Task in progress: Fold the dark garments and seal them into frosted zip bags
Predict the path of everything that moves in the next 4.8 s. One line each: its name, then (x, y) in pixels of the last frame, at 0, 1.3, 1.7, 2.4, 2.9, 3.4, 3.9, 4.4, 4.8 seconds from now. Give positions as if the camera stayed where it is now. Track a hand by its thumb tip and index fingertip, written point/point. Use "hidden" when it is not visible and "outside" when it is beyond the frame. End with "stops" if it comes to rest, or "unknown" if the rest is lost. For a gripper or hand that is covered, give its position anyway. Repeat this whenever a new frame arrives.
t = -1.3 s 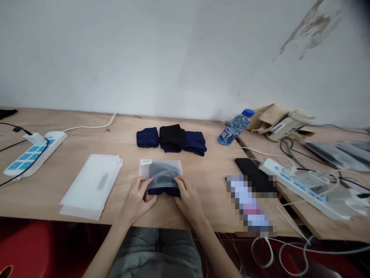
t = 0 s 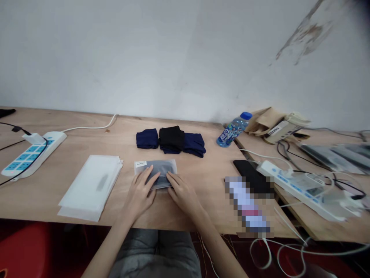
folded navy garment: (160, 173) (162, 172) (166, 172) (167, 176) (168, 182) (170, 180) (170, 183) (165, 182) (165, 176)
frosted zip bag with white label: (157, 173) (162, 174) (166, 174) (166, 178) (166, 183) (167, 182) (167, 183) (163, 183) (163, 176)
left hand: (150, 187)/(159, 174) (143, 190)/(143, 197) (158, 194)/(157, 202) (153, 197)/(152, 205) (135, 186)/(134, 186) (171, 182)/(173, 168) (161, 180)/(163, 167) (136, 197)/(136, 183) (138, 192)/(138, 178)
right hand: (172, 186)/(166, 175) (167, 196)/(165, 198) (163, 195)/(162, 206) (174, 186)/(177, 195) (194, 192)/(196, 206) (175, 184)/(173, 172) (181, 187)/(185, 173) (170, 201)/(170, 179) (183, 189)/(173, 172)

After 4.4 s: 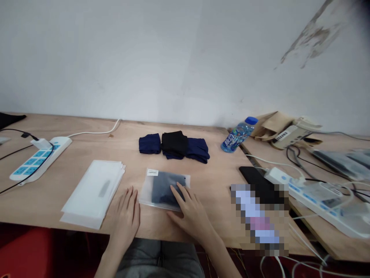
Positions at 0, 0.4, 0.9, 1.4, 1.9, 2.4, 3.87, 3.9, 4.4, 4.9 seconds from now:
folded navy garment: (167, 189) (167, 183) (132, 139) (124, 147) stops
frosted zip bag with white label: (165, 190) (165, 183) (132, 139) (124, 147) stops
folded black garment: (175, 142) (175, 142) (175, 142) (175, 142) (175, 142) (175, 139) (172, 205) stops
frosted zip bag: (95, 190) (95, 190) (95, 190) (95, 190) (95, 190) (95, 190) (95, 190) (95, 190) (93, 191) (113, 182)
left hand: (137, 204)/(137, 189) (139, 199)/(140, 184) (139, 197)/(140, 183) (139, 197)/(140, 183) (140, 198)/(140, 183) (140, 197)/(140, 184) (124, 186)/(122, 178) (119, 187)/(116, 179) (110, 192)/(108, 187) (110, 194)/(110, 187)
right hand: (172, 209)/(172, 186) (185, 197)/(175, 179) (136, 142)/(134, 142) (140, 147)/(140, 144) (178, 156)/(176, 146) (185, 145)/(179, 142) (185, 194)/(187, 187) (184, 194)/(187, 187) (184, 195)/(186, 188) (186, 197)/(189, 189)

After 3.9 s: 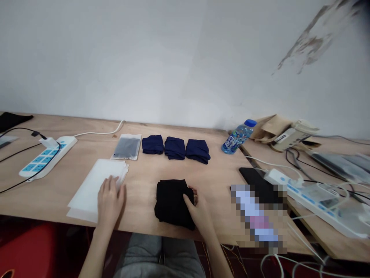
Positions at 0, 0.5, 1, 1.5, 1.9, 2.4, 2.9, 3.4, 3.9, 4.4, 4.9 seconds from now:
folded black garment: (174, 203) (174, 204) (175, 205) (185, 210) (185, 211) (181, 212) (174, 202) (175, 204) (174, 202) (176, 196) (177, 190)
frosted zip bag: (98, 188) (98, 188) (118, 179) (159, 171) (161, 171) (159, 171) (162, 170) (165, 170) (166, 172) (168, 173) (170, 173)
left hand: (123, 185)/(120, 177) (115, 189)/(112, 185) (115, 190)/(114, 184) (156, 183)/(162, 178) (157, 183)/(165, 176) (156, 184)/(160, 173) unknown
right hand: (186, 193)/(188, 186) (186, 194)/(188, 187) (188, 196)/(190, 188) (198, 198)/(199, 188) (188, 201)/(192, 198) (185, 202)/(186, 195) (174, 188)/(173, 184) (172, 188)/(166, 176) (174, 186)/(173, 177) (179, 178)/(176, 175) (183, 173)/(180, 170)

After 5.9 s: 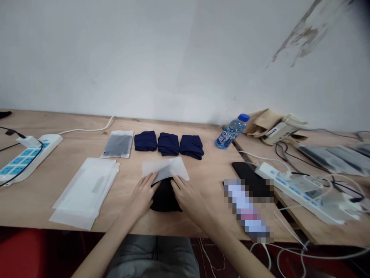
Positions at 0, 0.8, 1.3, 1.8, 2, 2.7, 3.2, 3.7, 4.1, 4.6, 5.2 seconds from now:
folded black garment: (166, 191) (167, 189) (168, 188) (168, 182) (167, 180) (164, 179) (163, 176) (163, 174) (164, 177) (165, 176) (163, 183)
frosted zip bag: (165, 170) (168, 172) (168, 171) (167, 171) (167, 172) (165, 173) (165, 173) (163, 173) (164, 176) (165, 176) (163, 182)
left hand: (146, 196)/(162, 181) (148, 192)/(163, 182) (156, 205)/(165, 184) (153, 195)/(163, 187) (154, 191)/(165, 183) (151, 192)/(160, 180) (155, 185)/(163, 179) (156, 181)/(160, 182) (164, 192)/(174, 181) (169, 193)/(172, 185) (189, 182)/(190, 184)
right hand: (178, 191)/(168, 184) (173, 193)/(174, 180) (186, 206)/(181, 186) (183, 198)/(175, 182) (183, 195)/(176, 181) (174, 195)/(172, 187) (177, 189)/(170, 181) (177, 184)/(171, 185) (176, 193)/(175, 179) (182, 187)/(188, 178) (191, 189)/(188, 183)

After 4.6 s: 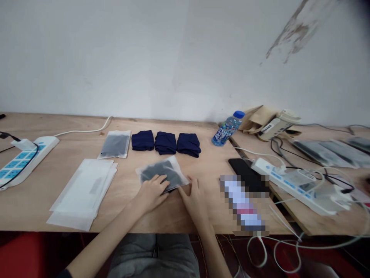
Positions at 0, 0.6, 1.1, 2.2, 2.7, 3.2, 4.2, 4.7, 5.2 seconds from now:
folded black garment: (162, 175) (160, 182) (156, 183) (160, 184) (165, 184) (165, 184) (165, 184) (167, 183) (155, 193)
frosted zip bag: (162, 175) (160, 180) (156, 182) (161, 183) (166, 184) (166, 184) (166, 184) (167, 184) (156, 194)
left hand: (166, 191)/(170, 183) (186, 179)/(187, 181) (184, 181)/(181, 182) (187, 173)/(186, 176) (191, 168)/(191, 171) (190, 169)/(190, 171) (191, 169)/(190, 171) (160, 171)/(162, 163) (145, 191)/(146, 179)
right hand: (180, 185)/(185, 175) (188, 186)/(185, 180) (183, 189)/(181, 183) (175, 190)/(180, 184) (177, 187)/(183, 181) (174, 191)/(180, 186) (168, 204)/(165, 202) (182, 183)/(186, 182) (163, 186)/(167, 175)

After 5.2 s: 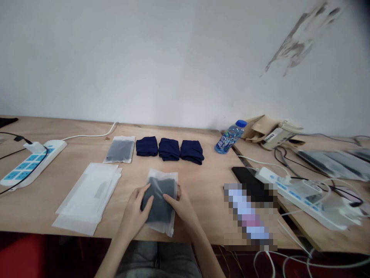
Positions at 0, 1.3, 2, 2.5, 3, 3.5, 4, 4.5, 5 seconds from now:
folded black garment: (158, 200) hidden (119, 147) stops
frosted zip bag: (160, 201) hidden (119, 147) stops
folded navy garment: (169, 149) (169, 149) (169, 149) (169, 149) (169, 149) (169, 148) (169, 181) (183, 205) (182, 208)
frosted zip bag: (90, 193) (90, 193) (90, 193) (89, 193) (90, 190) (90, 190) (89, 189) (99, 194) (142, 179)
left hand: (149, 197)/(150, 185) (130, 192)/(137, 190) (126, 197)/(129, 191) (102, 198)/(99, 193) (101, 197)/(101, 194) (102, 197)/(102, 193) (97, 199)/(97, 195) (90, 211)/(91, 200) (135, 194)/(143, 180)

